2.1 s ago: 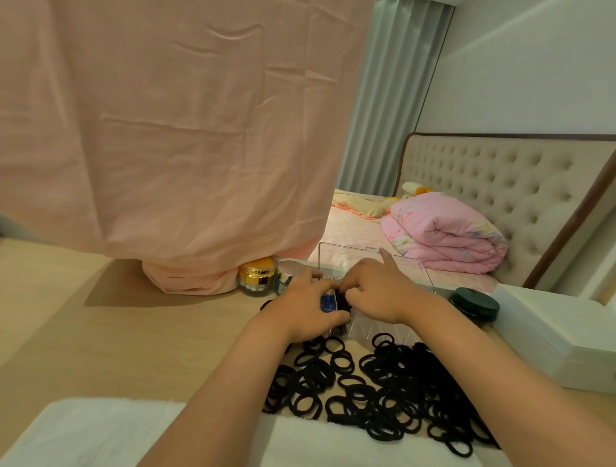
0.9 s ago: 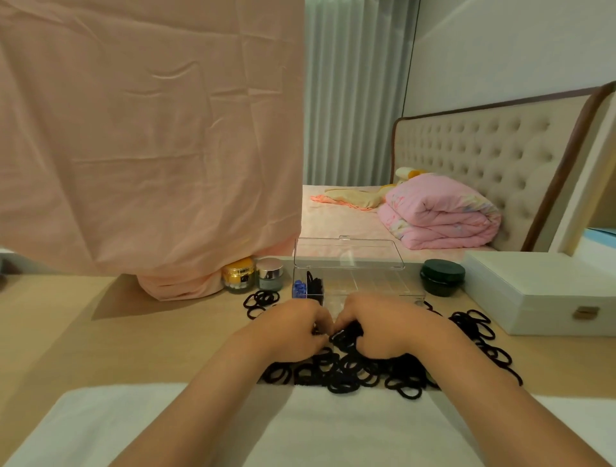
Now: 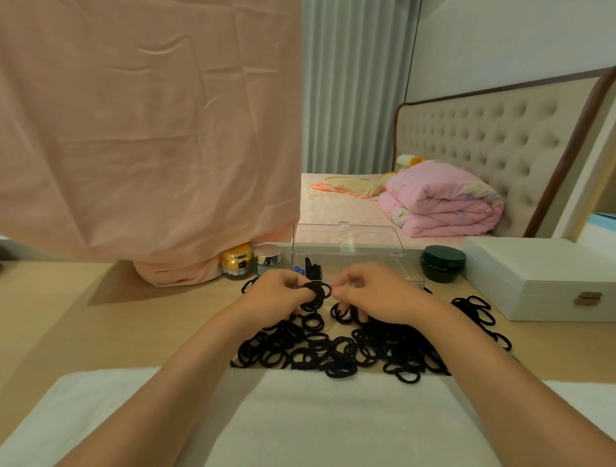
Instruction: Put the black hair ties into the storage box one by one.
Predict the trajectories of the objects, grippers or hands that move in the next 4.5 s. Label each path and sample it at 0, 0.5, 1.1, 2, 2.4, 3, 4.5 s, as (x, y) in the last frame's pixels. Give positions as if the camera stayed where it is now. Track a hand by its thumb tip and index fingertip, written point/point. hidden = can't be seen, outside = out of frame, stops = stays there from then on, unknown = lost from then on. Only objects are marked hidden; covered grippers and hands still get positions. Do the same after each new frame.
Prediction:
bunch of black hair ties: (314, 295) (308, 292) (319, 288) (303, 291) (319, 288) (320, 293) (320, 280)
left hand: (315, 293)/(318, 295) (308, 287)/(307, 293) (321, 276)/(327, 295) (303, 288)/(301, 294) (315, 279)/(321, 288) (319, 295)/(325, 293) (318, 276)/(324, 259)
right hand: (331, 291)/(328, 287) (341, 334)/(341, 340) (318, 283)/(321, 286) (324, 310)/(325, 314) (325, 281)/(326, 282) (320, 290)/(317, 288) (332, 272)/(326, 284)

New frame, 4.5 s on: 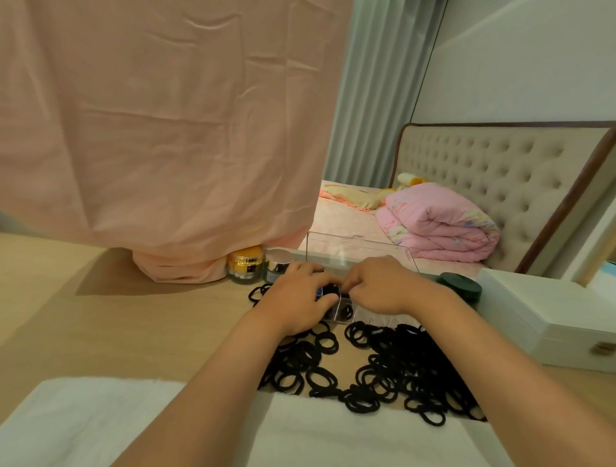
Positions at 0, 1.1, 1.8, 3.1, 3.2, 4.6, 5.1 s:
bunch of black hair ties: hidden (383, 347) (380, 327) (373, 309) (375, 311) (344, 316) (365, 314)
left hand: (337, 292)/(343, 274) (358, 349)/(366, 343) (351, 312)/(357, 315) (373, 302)/(380, 309) (384, 309)/(382, 315) (344, 311)/(337, 316) (360, 312)/(358, 314)
right hand: (353, 290)/(343, 301) (406, 363)/(368, 341) (381, 328)/(375, 332) (373, 306)/(370, 287) (371, 305)/(370, 292) (366, 359)/(363, 359) (374, 314)/(365, 317)

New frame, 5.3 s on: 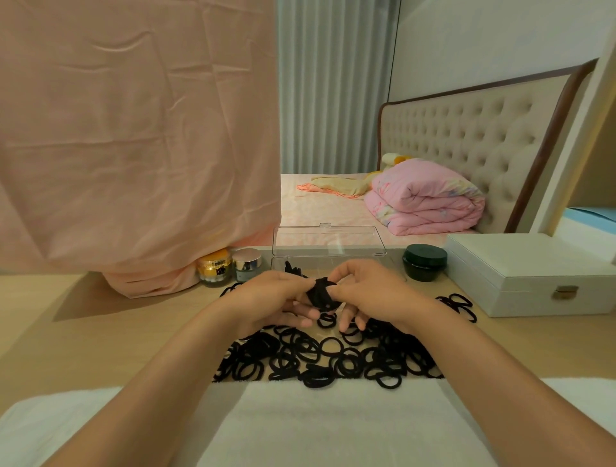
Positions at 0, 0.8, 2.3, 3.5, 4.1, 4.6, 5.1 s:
bunch of black hair ties: (323, 295) (324, 257) (305, 275) (307, 280) stops
left hand: (317, 281)/(326, 296) (320, 257)/(315, 250) (296, 286)/(288, 247) (281, 292)/(280, 288) (261, 324)/(270, 317) (262, 336)/(276, 328) (269, 319)/(264, 324)
right hand: (327, 289)/(326, 282) (323, 258)/(323, 257) (308, 270)/(304, 265) (326, 307)/(310, 310) (304, 330)/(284, 333) (286, 331)/(280, 329) (286, 321)/(288, 329)

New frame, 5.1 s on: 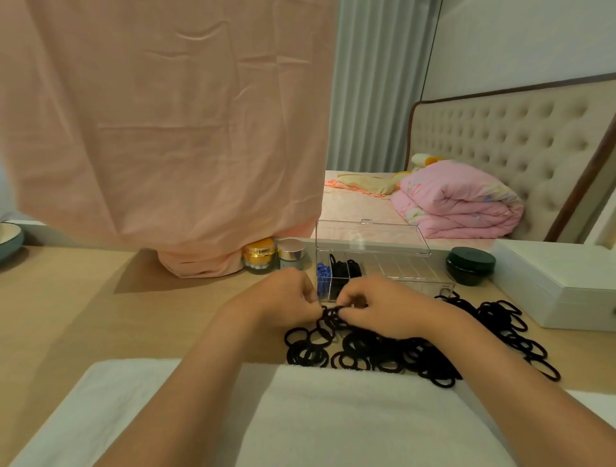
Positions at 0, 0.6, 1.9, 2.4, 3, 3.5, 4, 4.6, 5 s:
bunch of black hair ties: (333, 315) (349, 291) (311, 289) (348, 292) (364, 285) (387, 253) (371, 271) (370, 281) (370, 281)
left hand: (319, 308)/(314, 313) (349, 281)/(352, 283) (314, 287)/(317, 282) (351, 287)/(352, 281) (359, 287)/(367, 264) (352, 255)/(361, 243) (359, 273)/(360, 247) (361, 274)/(368, 254) (362, 281)/(367, 261)
right hand: (338, 312)/(338, 319) (354, 282)/(344, 280) (321, 346)/(329, 348) (346, 284)/(343, 283) (363, 277)/(357, 277) (387, 250)/(388, 245) (366, 264)/(371, 263) (390, 249)/(370, 255) (378, 266)/(363, 270)

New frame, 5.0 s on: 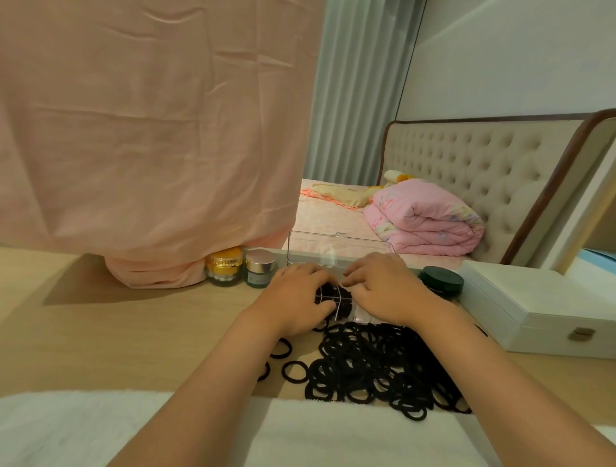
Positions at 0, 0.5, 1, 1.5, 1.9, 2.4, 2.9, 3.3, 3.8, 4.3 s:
bunch of black hair ties: hidden hidden (328, 366) (338, 330) (355, 352) (346, 360) (367, 384) (360, 372) (347, 336) (350, 335)
left hand: (335, 299)/(341, 278) (318, 291)/(327, 287) (269, 364)/(281, 351) (292, 328)/(291, 335) (298, 350)/(306, 348) (298, 350)/(302, 348) (312, 371)/(320, 365) (312, 348)/(315, 343) (336, 316)/(340, 321) (337, 336)/(339, 321)
right hand: (351, 284)/(336, 287) (345, 303)/(324, 307) (324, 366)/(304, 357) (336, 325)/(322, 315) (354, 343)/(345, 344) (348, 358)/(341, 354) (372, 376)/(345, 369) (364, 364)/(354, 364) (340, 334)/(330, 334) (345, 334)/(337, 339)

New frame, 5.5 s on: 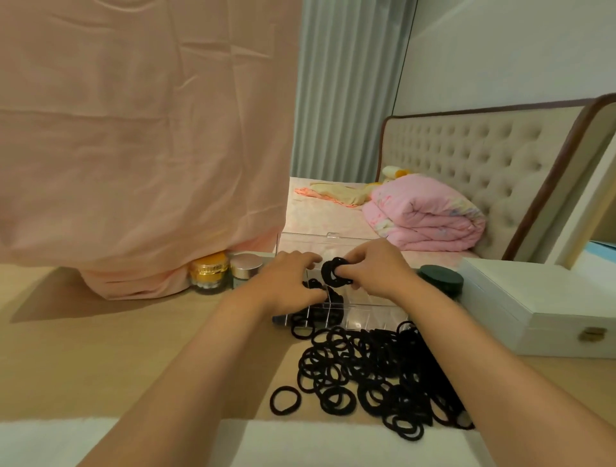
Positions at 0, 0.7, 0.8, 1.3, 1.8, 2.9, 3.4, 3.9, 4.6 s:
bunch of black hair ties: (336, 272) (330, 288) (334, 293) stops
bunch of black hair ties: hidden hidden hidden hidden hidden (315, 366) (311, 364) (329, 322) (328, 321)
left hand: (328, 291)/(323, 254) (332, 299)/(333, 269) (333, 299)/(336, 270) (334, 299)/(329, 265) (333, 299)/(333, 271) (313, 368)/(318, 351) (310, 357)/(314, 359) (320, 333)/(325, 322) (317, 322)/(326, 308)
right hand: (338, 270)/(338, 273) (343, 275)/(327, 275) (339, 266)/(326, 261) (332, 292)/(345, 308) (344, 290)/(325, 293) (335, 348)/(327, 335) (338, 344)/(338, 350) (341, 316)/(330, 315) (346, 300)/(345, 303)

